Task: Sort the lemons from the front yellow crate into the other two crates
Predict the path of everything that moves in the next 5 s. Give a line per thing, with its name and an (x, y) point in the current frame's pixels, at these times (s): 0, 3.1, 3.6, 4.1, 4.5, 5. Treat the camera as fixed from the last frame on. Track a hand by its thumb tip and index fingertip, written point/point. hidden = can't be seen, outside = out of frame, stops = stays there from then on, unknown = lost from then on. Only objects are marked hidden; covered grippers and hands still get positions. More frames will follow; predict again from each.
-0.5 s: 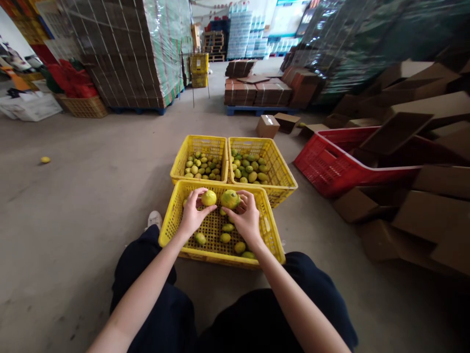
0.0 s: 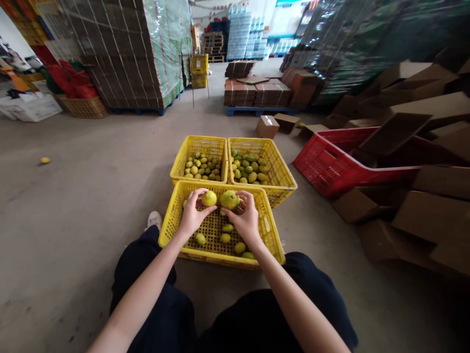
large green-yellow lemon: (230, 199) (257, 160) hidden hidden hidden hidden
pale yellow-green lemon: (185, 204) (185, 204) (185, 204) (185, 204) (186, 205) (201, 209)
right hand: (222, 208)/(235, 196) (261, 188)/(259, 188) (241, 267)/(237, 256) (251, 273)/(246, 253) (250, 278)/(243, 256) (246, 279)/(240, 257)

